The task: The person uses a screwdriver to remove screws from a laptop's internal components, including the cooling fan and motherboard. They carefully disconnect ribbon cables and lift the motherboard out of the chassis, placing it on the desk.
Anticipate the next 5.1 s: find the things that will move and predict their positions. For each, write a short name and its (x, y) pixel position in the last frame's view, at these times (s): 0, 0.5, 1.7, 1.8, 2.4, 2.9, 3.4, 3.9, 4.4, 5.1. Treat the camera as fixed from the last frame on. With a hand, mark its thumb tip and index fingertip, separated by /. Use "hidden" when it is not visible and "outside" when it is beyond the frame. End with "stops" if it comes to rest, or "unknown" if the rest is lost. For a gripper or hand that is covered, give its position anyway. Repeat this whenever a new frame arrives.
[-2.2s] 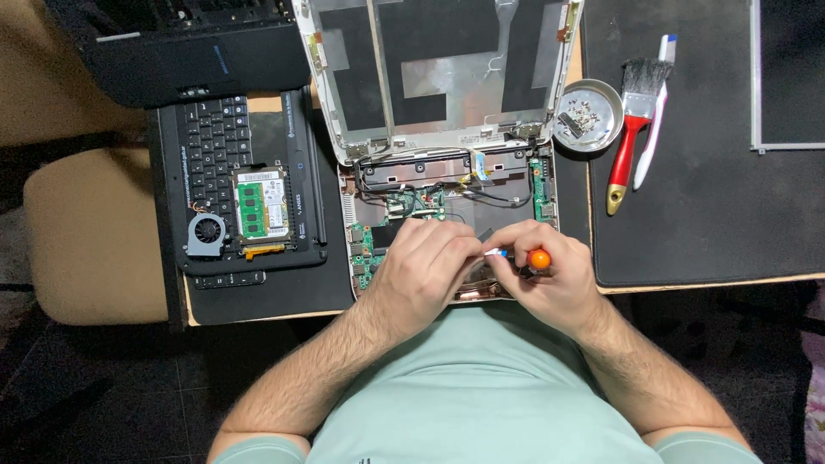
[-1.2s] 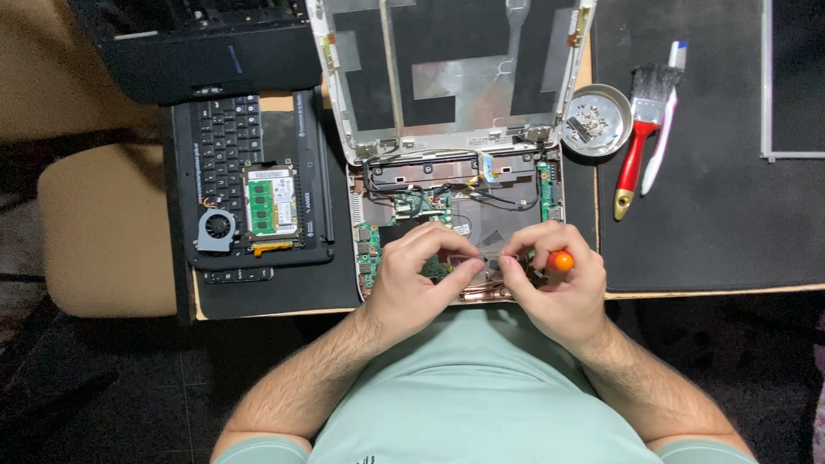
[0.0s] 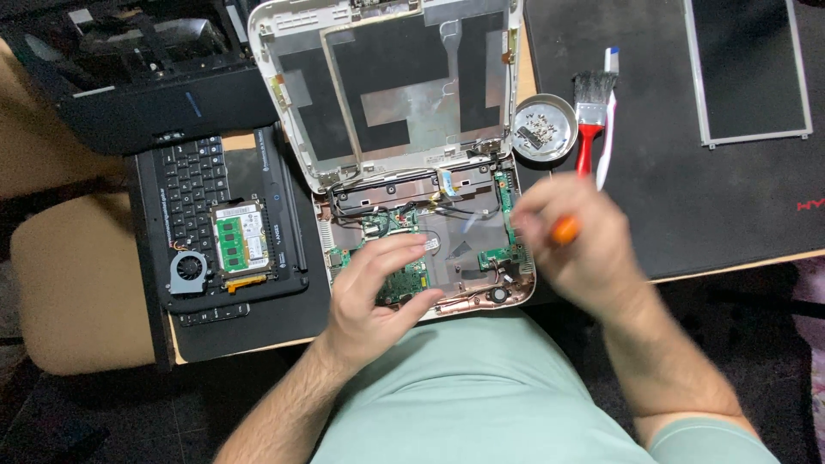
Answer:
orange and red screwdriver: (563, 231) (572, 105) (550, 243) (548, 244) (543, 245) (549, 239) (593, 248) (555, 265) (510, 286) (442, 296)
short white ribbon cable with blue ends: (486, 215) (548, 111) (561, 111) stops
left hand: (439, 282)/(425, 251) (372, 274)/(365, 279) (374, 239)/(361, 234) (374, 237)/(363, 235) (359, 239)/(361, 229) (356, 235)/(359, 231) (426, 276)/(428, 276) (480, 268)/(478, 266) (364, 284)/(364, 283) (394, 304)/(390, 301)
right hand: (522, 212)/(544, 232) (573, 109)/(573, 97) (530, 241)/(544, 242) (529, 242)/(543, 242) (523, 245)/(535, 242) (530, 239)/(533, 233) (606, 244)/(567, 239) (538, 269)/(539, 262) (501, 295)/(506, 291) (448, 297)/(440, 296)

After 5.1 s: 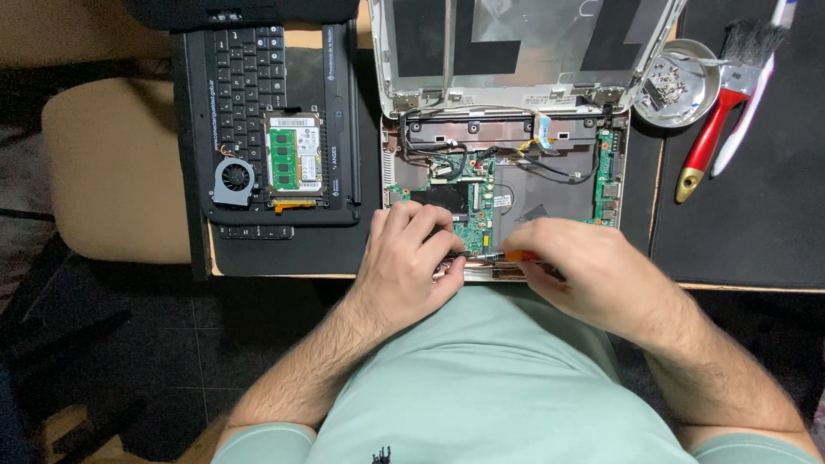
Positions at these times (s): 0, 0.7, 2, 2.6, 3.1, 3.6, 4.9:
orange and red screwdriver: (518, 256) (513, 242) hidden hidden hidden (616, 231) (642, 238)
grey cable with black connectors: (495, 263) (495, 263) (495, 263) (495, 263) (495, 263) (495, 263) (588, 252)
left hand: (458, 254)/(455, 251) (459, 254)/(455, 253) (461, 253)/(457, 252) (463, 251)/(457, 251) (458, 257)/(452, 258) (537, 248)/(527, 239) (592, 232)/(587, 226)
right hand: (523, 259)/(517, 256) (496, 250)/(497, 245) (495, 245)/(496, 251) (497, 245)/(494, 250) (521, 240)/(515, 235) (618, 237)/(618, 223) (618, 232)/(618, 228)

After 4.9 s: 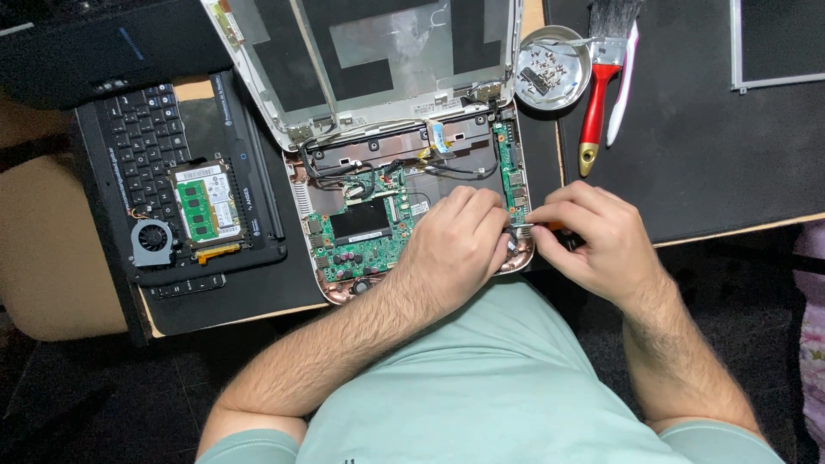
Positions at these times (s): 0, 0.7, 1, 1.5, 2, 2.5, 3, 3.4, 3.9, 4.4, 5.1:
orange and red screwdriver: (552, 226) (564, 247) (510, 234) (498, 244) (563, 200) (562, 202) (575, 203) (563, 211) (525, 214) hidden hidden
grey cable with black connectors: (511, 247) (460, 267) (406, 260) (236, 214) (240, 210) stops
left hand: (504, 229)/(499, 224) (429, 281)/(428, 272) (344, 291)/(336, 283) (237, 265)/(231, 275) (252, 252)/(243, 263) (372, 251)/(364, 249) (398, 231)/(382, 240) (452, 240)/(443, 238) (480, 231)/(474, 233) stops
right hand: (530, 224)/(530, 220) (512, 234)/(523, 249) (464, 227)/(474, 230) (474, 245)/(469, 232) (545, 188)/(559, 189) (542, 187)/(554, 183) (570, 186)/(572, 181) (559, 205)/(551, 192) (513, 225)/(518, 224) (512, 225)/(513, 226) (506, 225)/(512, 226)

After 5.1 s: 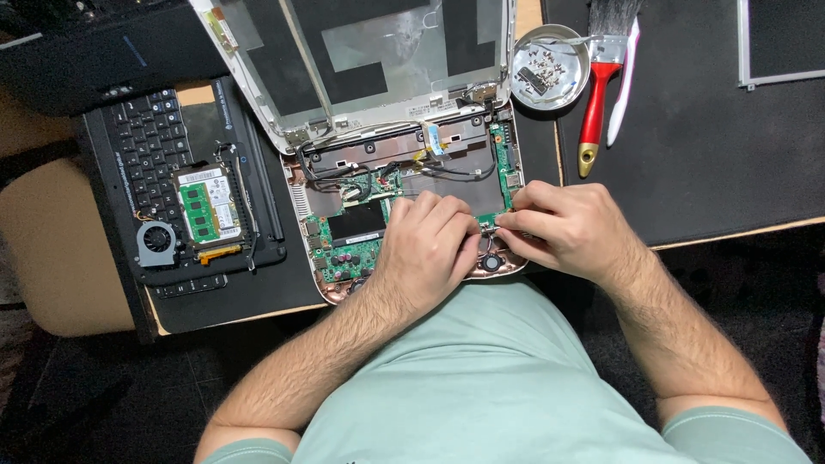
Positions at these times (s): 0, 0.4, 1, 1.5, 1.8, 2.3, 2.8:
left hand: (475, 232)/(470, 234) (471, 235)/(466, 238) (473, 236)/(463, 240) (477, 229)/(475, 222) (479, 224)/(476, 224) (488, 219)/(479, 220) (467, 237)/(460, 236)
right hand: (502, 224)/(508, 225) (510, 223)/(512, 222) (515, 217)/(521, 220) (513, 218)/(522, 222) (513, 219)/(519, 220) (512, 219)/(515, 219) (536, 217)/(530, 211)

